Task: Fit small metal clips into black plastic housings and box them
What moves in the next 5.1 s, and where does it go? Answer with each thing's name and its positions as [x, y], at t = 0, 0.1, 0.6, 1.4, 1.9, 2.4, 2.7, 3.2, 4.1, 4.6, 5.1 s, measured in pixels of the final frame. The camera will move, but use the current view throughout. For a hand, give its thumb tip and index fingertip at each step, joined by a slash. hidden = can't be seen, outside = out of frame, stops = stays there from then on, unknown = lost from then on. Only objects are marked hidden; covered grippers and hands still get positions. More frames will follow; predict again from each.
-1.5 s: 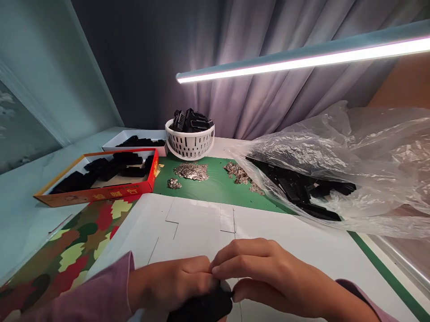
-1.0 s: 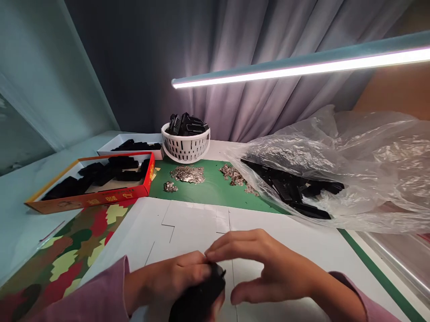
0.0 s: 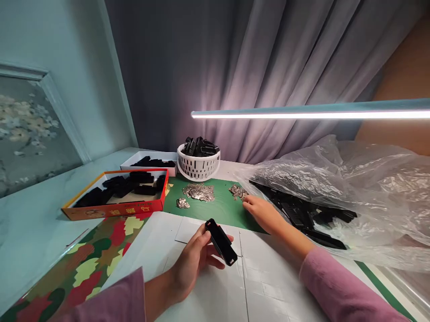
black plastic housing: [221, 241] [220, 239] [210, 225] [221, 238] [224, 247] [222, 248] [223, 252] [234, 251] [244, 286] [240, 260] [238, 258]
small metal clip: hidden hidden [229, 231] [238, 238] [239, 239] hidden hidden hidden hidden hidden hidden
left hand: [210, 229]/[221, 231] [209, 229]/[219, 229] [208, 224]/[208, 222] [223, 244]/[224, 229] [229, 257]/[223, 242] [228, 264]/[216, 247] [228, 274]/[215, 252] [235, 280]/[225, 253] [230, 259]/[224, 259] [227, 261]/[236, 249] [224, 259]/[235, 247]
right hand: [245, 205]/[244, 213] [246, 206]/[243, 213] [234, 231]/[229, 224] [242, 236]/[232, 223] [243, 238]/[231, 223] [233, 224]/[228, 240] [234, 223]/[224, 241] [253, 227]/[225, 229] [223, 287]/[218, 268] [225, 253]/[217, 262] [225, 253]/[217, 263]

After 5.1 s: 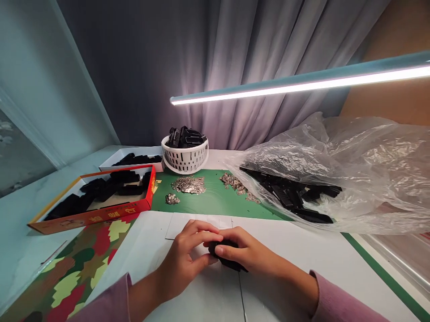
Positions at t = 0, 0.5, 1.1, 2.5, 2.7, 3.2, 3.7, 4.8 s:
left hand: [216, 253]/[225, 240] [217, 255]/[228, 243] [219, 261]/[214, 230] [213, 244]/[207, 250] [210, 246]/[212, 239] [212, 252]/[220, 253] [215, 263]/[222, 272] [219, 278]/[228, 276]
right hand: [214, 248]/[208, 258] [214, 251]/[213, 262] [218, 251]/[216, 242] [217, 239]/[219, 240] [218, 233]/[222, 247] [213, 249]/[222, 273] [221, 272]/[236, 289] [219, 278]/[233, 296]

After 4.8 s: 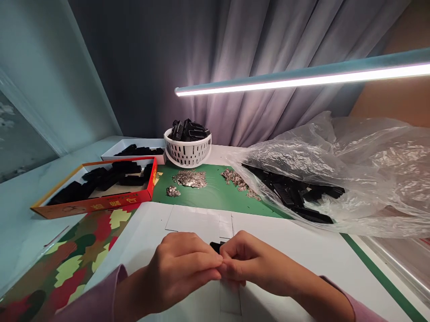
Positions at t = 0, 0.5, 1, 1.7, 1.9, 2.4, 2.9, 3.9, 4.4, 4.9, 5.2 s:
black plastic housing: [225, 251] [225, 251] [225, 251] [225, 251] [225, 251] [225, 251] [225, 251] [229, 255] [232, 262] [227, 238] [219, 224]
left hand: [219, 269]/[227, 268] [204, 262]/[216, 263] [210, 261]/[214, 276] [210, 261]/[214, 279] [209, 261]/[214, 279] [209, 263]/[214, 280] [223, 292]/[207, 296] [206, 253]/[216, 244] [204, 255]/[216, 250] [204, 243]/[213, 237] [204, 233]/[204, 219]
right hand: [218, 270]/[231, 287] [212, 256]/[223, 285] [212, 259]/[221, 284] [219, 264]/[234, 275] [217, 265]/[232, 277] [216, 261]/[230, 278] [228, 232]/[236, 248] [247, 221]/[237, 228] [236, 248]/[226, 232] [235, 254]/[229, 241] [229, 225]/[225, 213]

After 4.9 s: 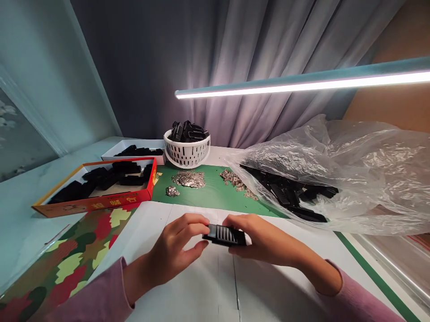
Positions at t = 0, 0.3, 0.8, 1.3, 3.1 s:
black plastic housing: [224, 235] [217, 221] [219, 231] [216, 228] [123, 169]
left hand: [202, 240]/[211, 233] [202, 230]/[202, 217] [195, 235]/[190, 228] [191, 228]/[189, 221] [129, 172]/[131, 167]
right hand: [232, 250]/[227, 238] [227, 222]/[222, 211] [236, 225]/[236, 217] [227, 234]/[232, 223] [222, 227]/[218, 227]

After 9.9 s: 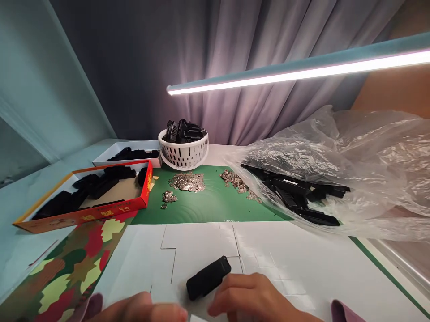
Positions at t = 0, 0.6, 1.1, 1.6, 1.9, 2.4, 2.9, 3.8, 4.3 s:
small flat grey strip: [192, 250] [222, 280] [224, 269] [216, 277] [216, 276] [215, 278] [216, 282] [216, 285] [216, 286]
right hand: outside [233, 280]/[231, 285] [233, 284]/[225, 266] [226, 282]/[217, 274] [227, 283]/[218, 274] [227, 287]/[216, 277] [228, 284]/[217, 283] [230, 280]/[225, 284] [231, 279]/[225, 284]

